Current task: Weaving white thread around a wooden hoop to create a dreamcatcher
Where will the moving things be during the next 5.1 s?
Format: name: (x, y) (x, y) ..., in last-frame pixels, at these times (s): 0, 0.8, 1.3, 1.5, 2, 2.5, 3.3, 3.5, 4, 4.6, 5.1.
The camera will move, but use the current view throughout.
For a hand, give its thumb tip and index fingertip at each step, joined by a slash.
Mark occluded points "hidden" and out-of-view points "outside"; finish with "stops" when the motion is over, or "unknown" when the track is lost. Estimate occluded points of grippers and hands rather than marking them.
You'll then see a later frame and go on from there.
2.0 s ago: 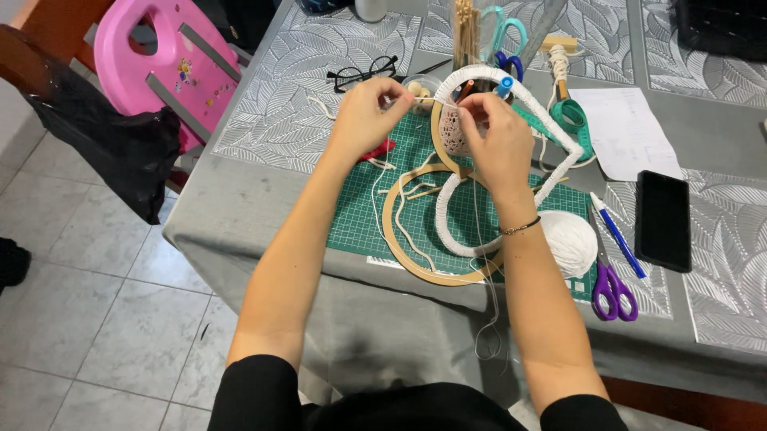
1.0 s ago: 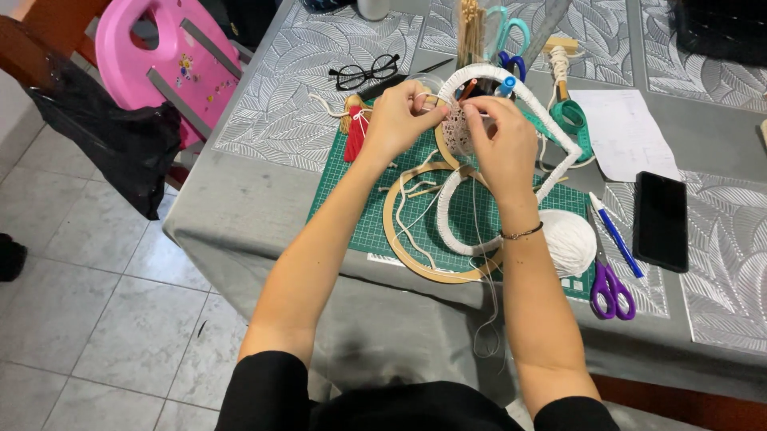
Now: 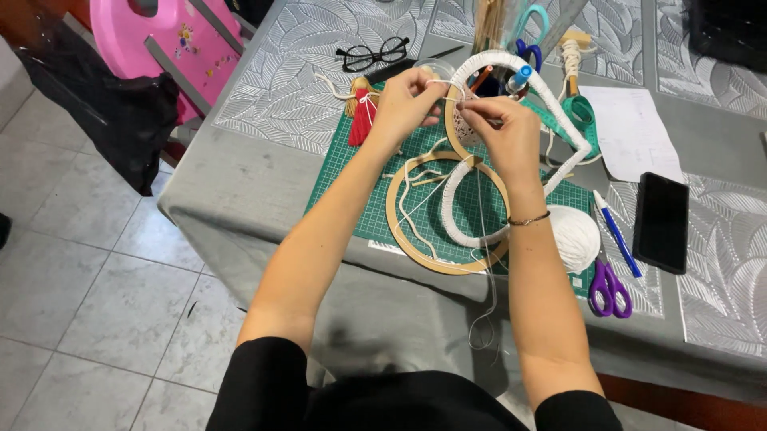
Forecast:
long white thread: (458, 96) (459, 90) (447, 92) (445, 94) (450, 94) (406, 111) (392, 156) (416, 126) (479, 101) (460, 95) (463, 92)
left hand: (444, 84)/(434, 93) (450, 84)/(445, 90) (442, 82)/(442, 93) (438, 80)/(432, 80) (447, 94)/(442, 100) (332, 120)/(340, 143) (225, 237)/(210, 226) (390, 140)/(379, 106) (450, 85)/(449, 97) (462, 89)/(455, 106) (462, 87)/(447, 105)
right hand: (463, 109)/(460, 103) (472, 96)/(473, 90) (449, 88)/(463, 109) (450, 89)/(464, 107) (452, 91)/(463, 109) (452, 90)/(455, 100) (452, 91)/(451, 97) (456, 90)/(453, 94) (512, 111)/(507, 122) (463, 101)/(459, 100) (471, 92)/(466, 99)

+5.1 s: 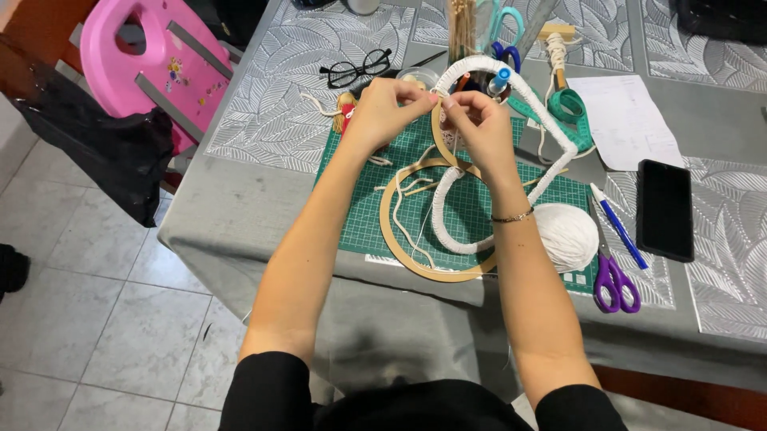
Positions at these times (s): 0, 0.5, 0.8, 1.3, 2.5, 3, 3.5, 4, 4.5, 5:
long white thread: (439, 98) (442, 94) (441, 91) (448, 93) (464, 121) (430, 103) (423, 103) (428, 107) (436, 108) (441, 102)
left hand: (437, 93)/(425, 112) (432, 76)/(430, 91) (430, 68)/(429, 81) (425, 78)/(418, 80) (474, 132)/(474, 146) (415, 86)/(403, 96) (406, 86)/(396, 96) (428, 89)/(430, 100) (429, 115)/(428, 112) (436, 103)/(430, 98)
right hand: (446, 98)/(443, 105) (457, 99)/(454, 106) (454, 100)/(452, 108) (464, 102)/(456, 118) (473, 86)/(454, 88) (446, 104)/(446, 102) (435, 107)/(448, 121) (434, 106)/(448, 121) (448, 103)/(457, 97) (454, 107)/(450, 105)

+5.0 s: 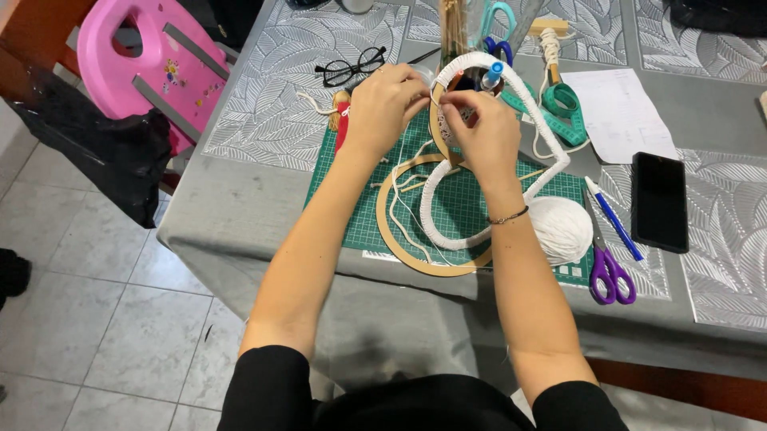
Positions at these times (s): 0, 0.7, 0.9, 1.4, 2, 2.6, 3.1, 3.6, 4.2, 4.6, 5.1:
long white thread: (435, 98) (435, 95) (434, 94) (437, 85) (443, 90) (553, 146) (482, 222) (469, 200) (430, 79) (441, 93) (442, 87)
left hand: (430, 99)/(424, 95) (427, 107)/(439, 95) (424, 115)/(440, 96) (420, 83)/(419, 86) (441, 87)/(434, 106) (439, 93)/(431, 111) (440, 89)/(433, 108) (434, 75)/(430, 92) (388, 53)/(397, 68) (426, 77)/(433, 71) (430, 73)/(429, 86)
right hand: (447, 103)/(443, 101) (432, 102)/(436, 100) (433, 101)/(433, 102) (460, 95)/(456, 98) (455, 90)/(459, 100) (688, 201)/(684, 226) (552, 387)/(564, 402) (514, 275)/(510, 250) (456, 99)/(458, 95) (442, 101)/(446, 94) (455, 93)/(454, 100)

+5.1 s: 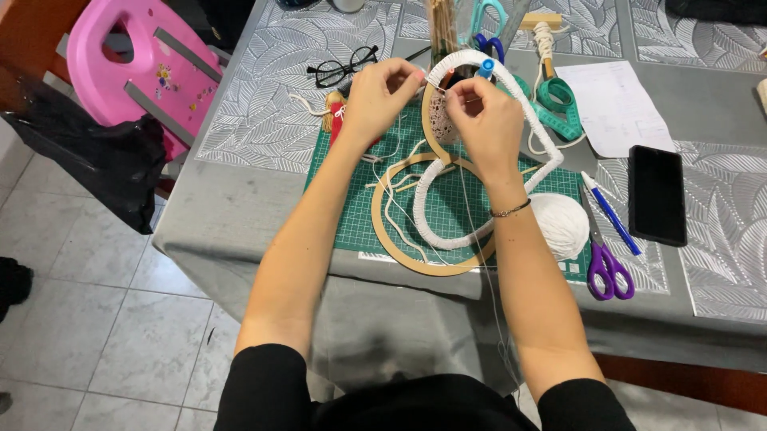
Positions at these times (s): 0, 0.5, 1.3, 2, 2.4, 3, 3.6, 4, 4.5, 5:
long white thread: (436, 87) (437, 88) (440, 91) (438, 98) (427, 104) (426, 101) (424, 99) (419, 99) (397, 106) (361, 208)
left hand: (423, 74)/(423, 86) (417, 77)/(414, 88) (430, 88)/(417, 64) (437, 94)/(414, 113) (417, 95)/(427, 98) (425, 94)/(427, 95) (426, 83)/(426, 99) (417, 81)/(410, 80) (356, 101)/(364, 113) (297, 347)/(299, 358)
right hand: (450, 93)/(449, 101) (448, 101)/(449, 106) (449, 89)/(439, 103) (448, 104)/(437, 112) (443, 104)/(440, 100) (433, 103)/(450, 105) (426, 85)/(426, 104) (423, 85)/(438, 99) (426, 84)/(436, 100) (426, 82)/(432, 94)

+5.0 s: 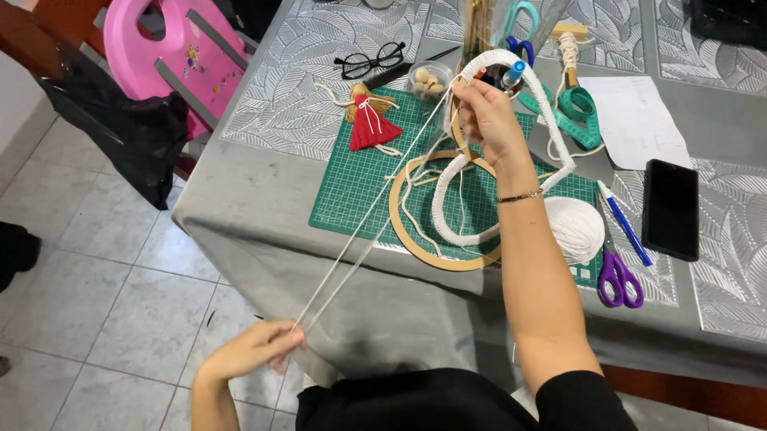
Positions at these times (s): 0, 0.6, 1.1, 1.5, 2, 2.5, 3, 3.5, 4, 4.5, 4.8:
long white thread: (378, 204) (404, 174) (481, 94) (453, 91) (460, 88) (459, 87) (470, 101) (459, 85) (480, 93) (491, 119) (484, 123)
left hand: (303, 338)/(303, 349) (423, 151)/(417, 127) (431, 53)/(432, 78) (441, 84)/(448, 81) (450, 73)/(449, 83) (443, 68)/(443, 82) (483, 125)/(484, 120) (441, 80)/(432, 99) (466, 84)/(480, 95) (491, 75)/(499, 89) (483, 83)/(490, 95)
right hand: (452, 83)/(457, 96) (451, 86)/(462, 103) (530, 102)/(527, 112) (466, 108)/(460, 94) (472, 99)/(466, 105) (472, 100)/(467, 111) (472, 87)/(461, 102) (462, 95)/(478, 101) (466, 109)/(478, 98) (488, 136)/(501, 121) (478, 136)/(495, 132)

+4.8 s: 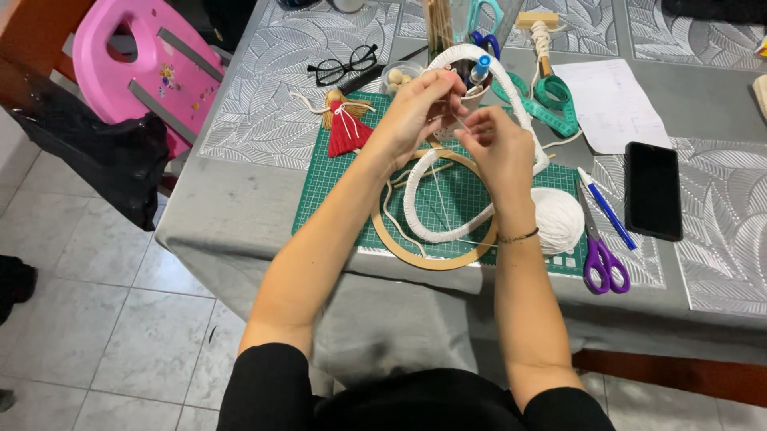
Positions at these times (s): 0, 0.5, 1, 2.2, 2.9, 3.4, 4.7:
heart-shaped wooden frame wrapped in white thread: (434, 153) (438, 154) (436, 157) (440, 159) (451, 138) (436, 154) (438, 159)
long white thread: (459, 120) (413, 100) (404, 117) (403, 132) (363, 150) (351, 135) (437, 116)
left hand: (453, 80)/(461, 93) (406, 65)/(417, 80) (402, 58)/(408, 74) (389, 74)/(395, 89) (324, 165)/(374, 153) (333, 142)/(367, 124) (446, 126)/(439, 113)
right hand: (455, 133)/(470, 128) (452, 142)/(463, 134) (429, 154)/(416, 139) (463, 166)/(459, 170) (419, 200)/(422, 190) (418, 218)/(423, 209) (448, 89)/(445, 78)

